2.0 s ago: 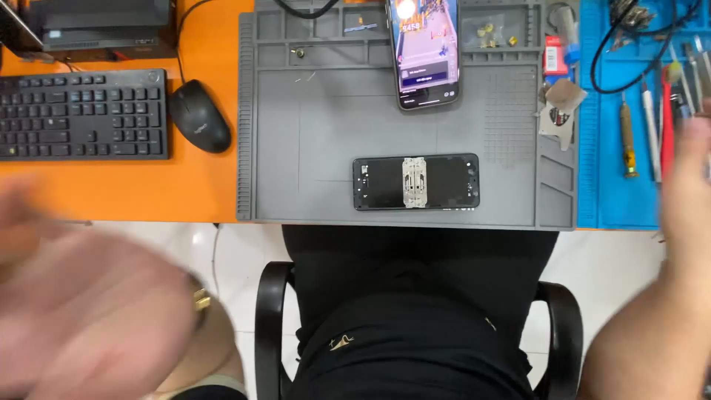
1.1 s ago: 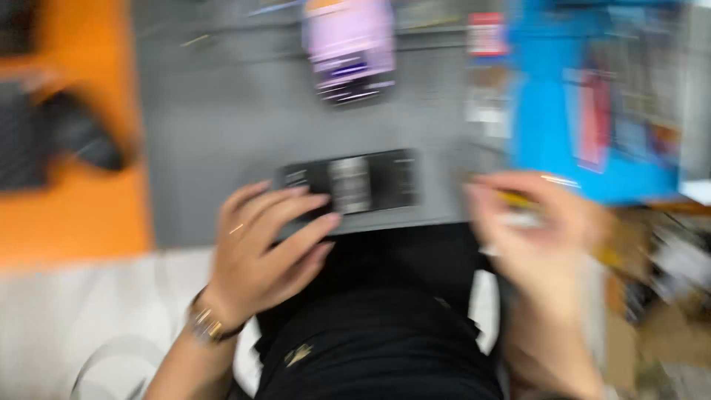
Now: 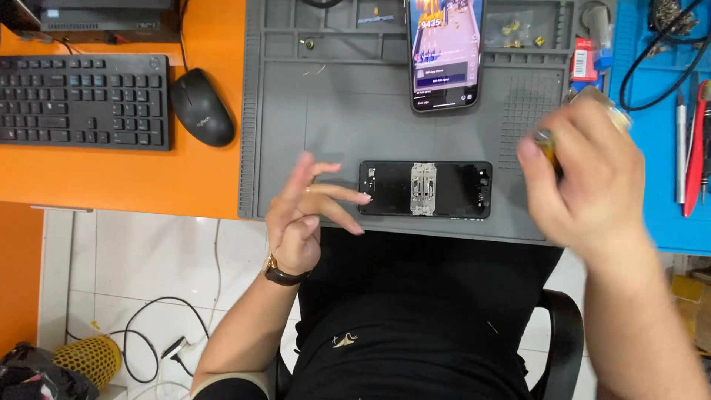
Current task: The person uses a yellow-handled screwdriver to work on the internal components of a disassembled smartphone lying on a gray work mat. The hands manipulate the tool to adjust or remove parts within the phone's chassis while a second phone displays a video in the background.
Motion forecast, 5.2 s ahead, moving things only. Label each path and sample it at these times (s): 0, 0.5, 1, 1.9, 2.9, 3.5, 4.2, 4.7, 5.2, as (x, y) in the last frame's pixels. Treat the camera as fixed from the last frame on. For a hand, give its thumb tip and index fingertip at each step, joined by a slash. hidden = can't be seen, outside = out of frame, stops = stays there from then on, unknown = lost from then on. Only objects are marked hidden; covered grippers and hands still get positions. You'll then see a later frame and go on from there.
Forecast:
yellow-handled screwdriver: (545, 144) (533, 53) (507, 96) (528, 185) (451, 180) (465, 141) (487, 148) (498, 156) (477, 152)
left hand: (314, 219)/(307, 157) (296, 207)/(291, 158) (299, 203)/(309, 162) (314, 198)/(316, 158) (406, 215)/(415, 182) stops
right hand: (529, 138)/(540, 151) (515, 48)/outside (498, 82)/(467, 68) (551, 178)/(513, 174) (423, 168)/(429, 154) (458, 176)/(427, 174) (438, 163)/(463, 192) (424, 169)/(467, 191) (432, 173)/(429, 171)

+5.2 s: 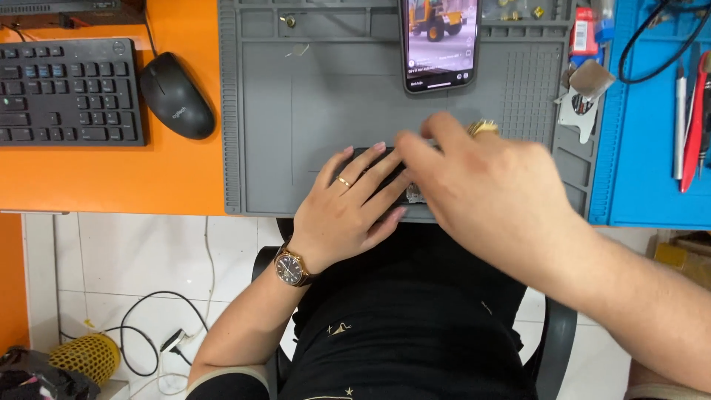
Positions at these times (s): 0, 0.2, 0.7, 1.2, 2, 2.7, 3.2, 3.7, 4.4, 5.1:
yellow-handled screwdriver: (478, 131) (484, 130) (487, 126) (454, 134) (452, 134) (461, 141) (486, 150) (466, 150) (507, 114) (488, 122)
left hand: (403, 202)/(410, 171) (404, 203)/(411, 170) (407, 197)/(403, 148) (417, 199)/(394, 131) (419, 204)/(393, 128) (421, 193)/(392, 124) (413, 188)/(374, 130) (423, 198)/(378, 119) (416, 195)/(374, 120) (407, 191)/(376, 127)
right hand: (430, 155)/(426, 153) (428, 161)/(404, 134) (450, 150)/(448, 143) (439, 130)/(433, 127) (441, 127)/(438, 126) (447, 130)/(454, 122) (480, 147)/(487, 142) (460, 150)/(462, 142) (428, 148)/(474, 159) (444, 157)/(426, 144)

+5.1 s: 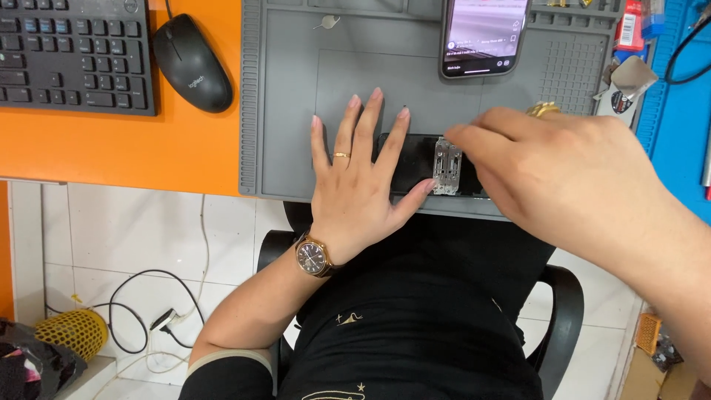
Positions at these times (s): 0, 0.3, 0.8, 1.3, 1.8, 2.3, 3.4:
yellow-handled screwdriver: (535, 112) (555, 111) (530, 128) (494, 136) (498, 136) (508, 137) (605, 54)
left hand: (433, 181)/(406, 111) (433, 179)/(409, 117) (437, 180)/(414, 110) (437, 179)/(421, 112) (435, 178)/(420, 113) (435, 180)/(420, 111) (437, 175)/(406, 124)
right hand: (482, 147)/(464, 132) (469, 144)/(472, 134) (513, 119)/(513, 117) (470, 125)/(467, 123) (479, 124)/(474, 124) (489, 122)/(486, 121) (583, 46)/(597, 34)

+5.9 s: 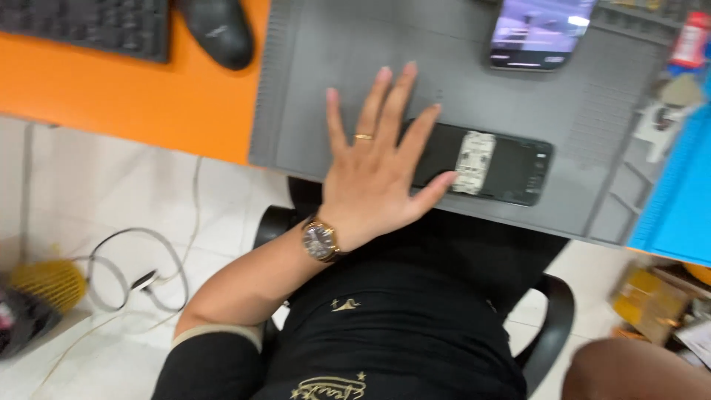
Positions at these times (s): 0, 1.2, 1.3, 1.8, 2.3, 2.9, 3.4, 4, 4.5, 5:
yellow-handled screwdriver: hidden (549, 169) (543, 170) (536, 167) (551, 111) (571, 106) (590, 101) (513, 134) (522, 141) (543, 164)
left hand: (458, 174)/(437, 106) (458, 170)/(435, 108) (458, 171)/(435, 108) (457, 173)/(437, 109) (448, 186)/(438, 119) (453, 187)/(435, 119) (453, 180)/(437, 111) (459, 174)/(429, 92) (459, 174)/(430, 90) (457, 175)/(450, 122)

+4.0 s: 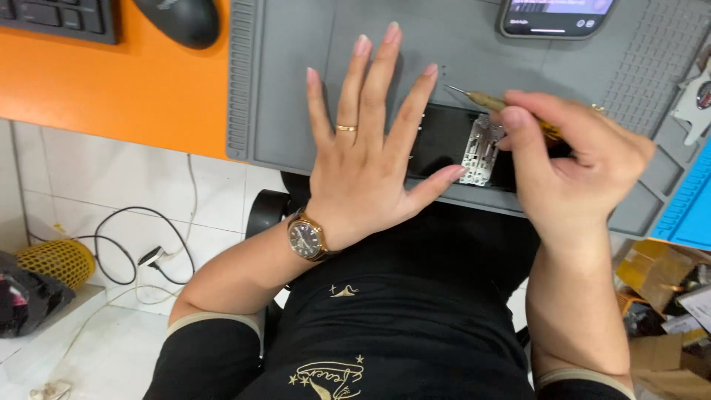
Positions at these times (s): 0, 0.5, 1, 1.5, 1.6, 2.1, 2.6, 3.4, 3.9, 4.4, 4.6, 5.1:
yellow-handled screwdriver: (533, 120) (544, 130) (567, 157) (565, 159) (565, 158) (613, 118) (619, 97) (624, 86) (631, 91) (643, 94) (649, 95) (513, 123)
left hand: (467, 166)/(433, 68) (466, 165)/(434, 65) (465, 166)/(458, 106) stops
right hand: (510, 100)/(511, 96) (522, 111)/(535, 101) (561, 129)/(557, 123) (559, 129)/(550, 128) (558, 129)/(548, 127) (514, 116)/(507, 111) (519, 116)/(514, 119) (493, 109)/(562, 150) (501, 111)/(533, 136) (504, 112)/(529, 127) (506, 110)/(528, 124) (518, 110)/(533, 120)

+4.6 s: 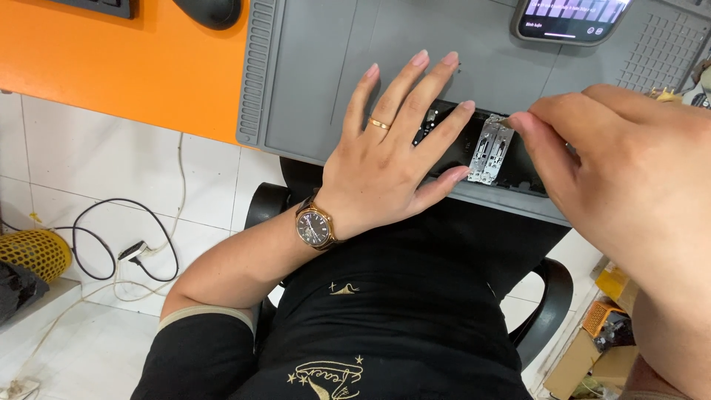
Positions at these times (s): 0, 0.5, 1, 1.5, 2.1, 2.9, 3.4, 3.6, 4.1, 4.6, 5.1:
yellow-handled screwdriver: (660, 97) (530, 119) (660, 86) (632, 102) (630, 101) (599, 90) (632, 98) (624, 109) (593, 94) (576, 95) (619, 119)
right hand: (521, 108)/(542, 121) (535, 105)/(549, 116) (522, 106)/(538, 120) (521, 120)/(508, 98) (522, 120)/(542, 147) (575, 127)/(556, 163) (519, 135)/(509, 97) (513, 140)/(522, 121) (501, 147)/(504, 130) (521, 143)/(507, 132) (530, 158)/(529, 141)

